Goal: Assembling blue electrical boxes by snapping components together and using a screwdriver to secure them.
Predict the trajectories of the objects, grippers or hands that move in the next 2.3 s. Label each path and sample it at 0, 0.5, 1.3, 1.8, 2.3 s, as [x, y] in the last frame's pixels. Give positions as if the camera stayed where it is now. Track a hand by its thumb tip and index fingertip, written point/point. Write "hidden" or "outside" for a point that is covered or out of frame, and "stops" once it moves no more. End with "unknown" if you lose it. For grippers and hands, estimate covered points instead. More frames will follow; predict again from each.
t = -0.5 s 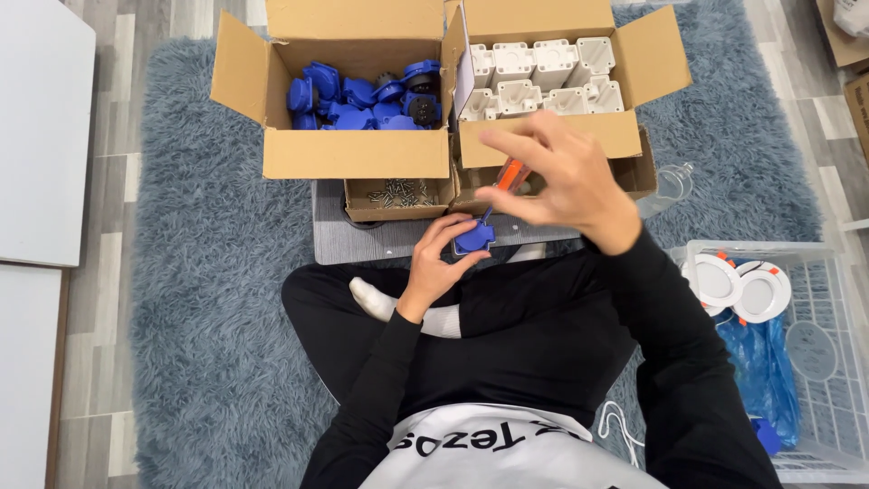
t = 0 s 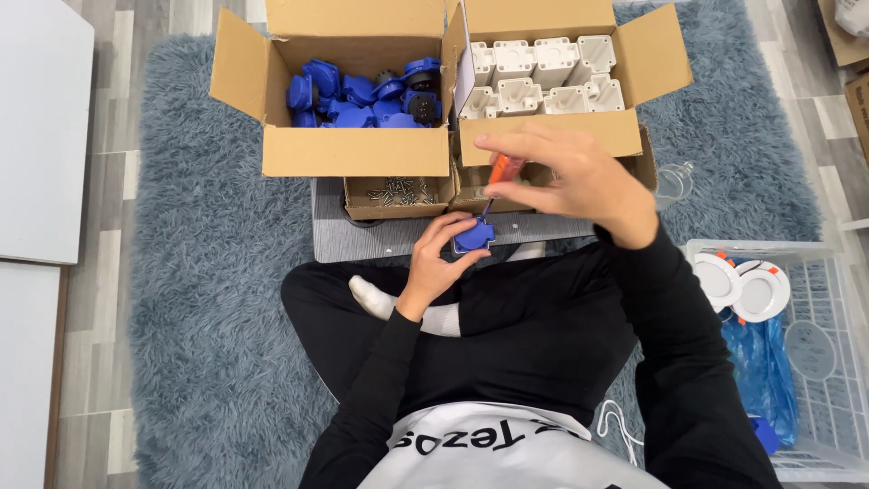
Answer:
orange-handled screwdriver: [497, 178] [502, 180] [533, 177] [477, 185] [504, 182]
left hand: [489, 251]/[475, 220] [488, 251]/[475, 220] [487, 250]/[472, 221] [484, 247]/[472, 219] [444, 221]/[429, 202]
right hand: [493, 188]/[480, 142] [499, 190]/[476, 158] [537, 182]/[574, 126] [471, 192]/[486, 168] [518, 183]/[546, 157]

